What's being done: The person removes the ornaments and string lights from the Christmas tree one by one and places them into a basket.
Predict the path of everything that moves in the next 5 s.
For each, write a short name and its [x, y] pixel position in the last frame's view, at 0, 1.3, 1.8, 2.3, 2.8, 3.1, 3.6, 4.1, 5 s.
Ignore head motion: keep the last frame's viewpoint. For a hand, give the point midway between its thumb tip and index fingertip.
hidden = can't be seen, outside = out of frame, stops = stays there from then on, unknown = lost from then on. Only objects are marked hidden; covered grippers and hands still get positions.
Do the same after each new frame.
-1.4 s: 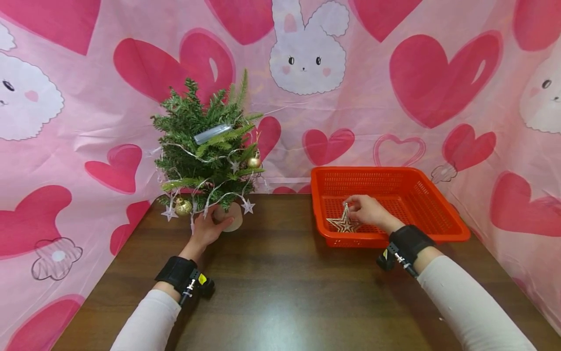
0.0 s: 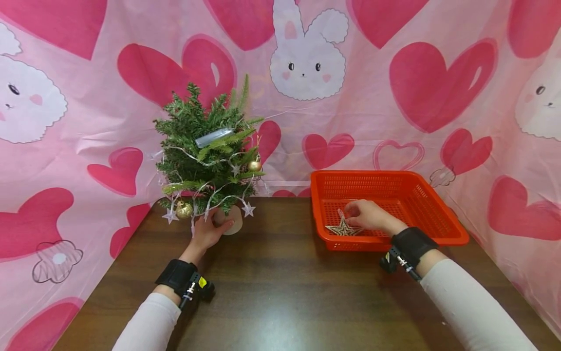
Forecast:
small gold ball ornament: [254, 167] [254, 167] [254, 167] [254, 167] [255, 166] [254, 165] [255, 164] [256, 162] [260, 157]
right hand: [345, 218] [299, 180] [277, 167] [264, 160] [254, 161] [252, 162] [251, 162] [253, 161] [256, 156]

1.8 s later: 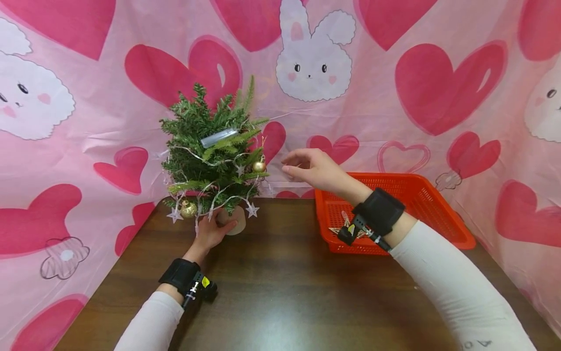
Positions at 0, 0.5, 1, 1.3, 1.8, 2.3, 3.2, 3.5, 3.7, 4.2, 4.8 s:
small gold ball ornament: [259, 168] [259, 168] [259, 167] [258, 166] [259, 165] [261, 163] [265, 157] [264, 156] [263, 156] [268, 154] [279, 155]
right hand: [281, 168] [268, 160] [259, 162] [256, 162] [256, 163] [258, 161] [261, 157] [261, 156] [261, 155] [265, 154] [276, 154]

